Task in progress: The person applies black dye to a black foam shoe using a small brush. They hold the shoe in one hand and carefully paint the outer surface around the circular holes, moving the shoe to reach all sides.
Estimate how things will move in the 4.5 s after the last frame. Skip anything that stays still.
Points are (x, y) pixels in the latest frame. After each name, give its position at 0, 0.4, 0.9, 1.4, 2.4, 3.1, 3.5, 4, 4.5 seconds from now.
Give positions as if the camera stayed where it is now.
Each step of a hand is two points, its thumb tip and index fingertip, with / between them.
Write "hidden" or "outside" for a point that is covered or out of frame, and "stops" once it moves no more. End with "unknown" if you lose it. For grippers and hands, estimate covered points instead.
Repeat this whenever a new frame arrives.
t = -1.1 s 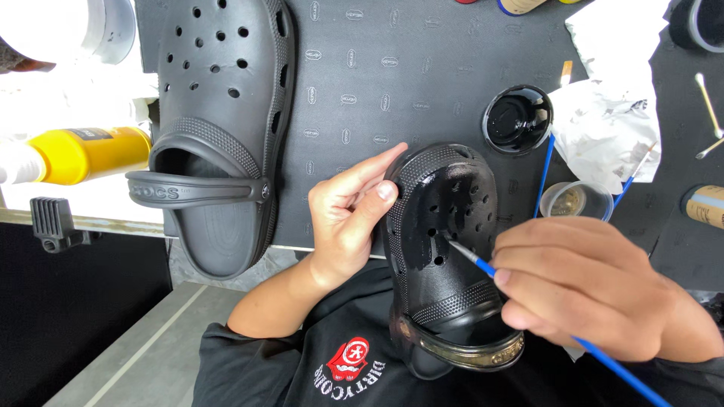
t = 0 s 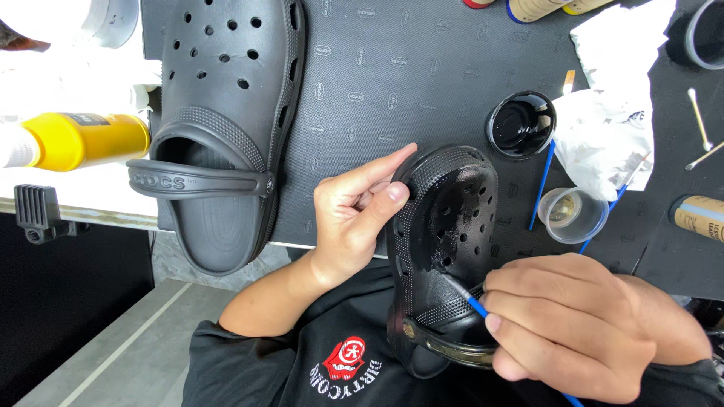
blue-handled paintbrush: (523, 349) (524, 336) (509, 345) (522, 346) (521, 349) (512, 355) (494, 336) (478, 346) (482, 363)
left hand: (400, 191)/(407, 151) (401, 189)/(407, 150) (404, 188)/(407, 150) (407, 190)/(411, 149) (418, 192)/(419, 149) stops
right hand: (485, 366)/(502, 314) (498, 341)/(516, 297) (464, 360)/(485, 310) (493, 361)/(507, 311) (470, 342)/(487, 300) (469, 355)/(488, 317) (456, 324)/(476, 298) (445, 348)/(464, 323) (453, 383)/(468, 341)

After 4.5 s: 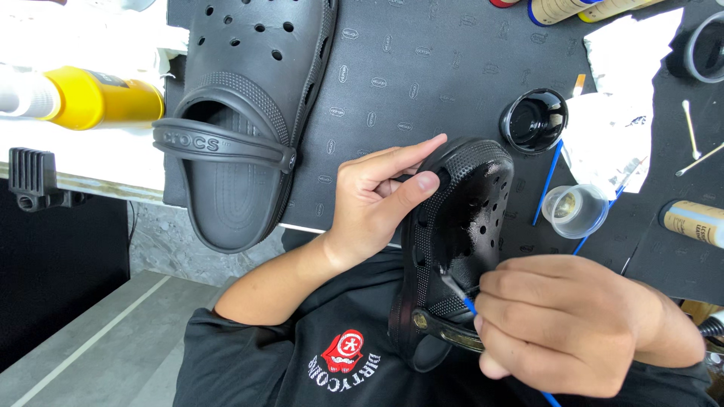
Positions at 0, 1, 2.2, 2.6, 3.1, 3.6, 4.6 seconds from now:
glossy black foam clog: (452, 250) (459, 249) (471, 253) (470, 253) (470, 254) (475, 255) (480, 234)
blue-handled paintbrush: (502, 339) (550, 383) (644, 393) (635, 385) outside outside outside
left hand: (433, 179)/(437, 138) (424, 180)/(429, 145) (429, 190)/(427, 154) (427, 189)/(425, 153) (432, 186)/(429, 149) (441, 182)/(437, 142) (456, 139)/(449, 98)
right hand: (472, 360)/(488, 318) (503, 379)/(522, 335) (564, 359)/(563, 321) (551, 349)/(551, 316) outside/(541, 354) outside/(546, 374) (516, 378)/(545, 346)

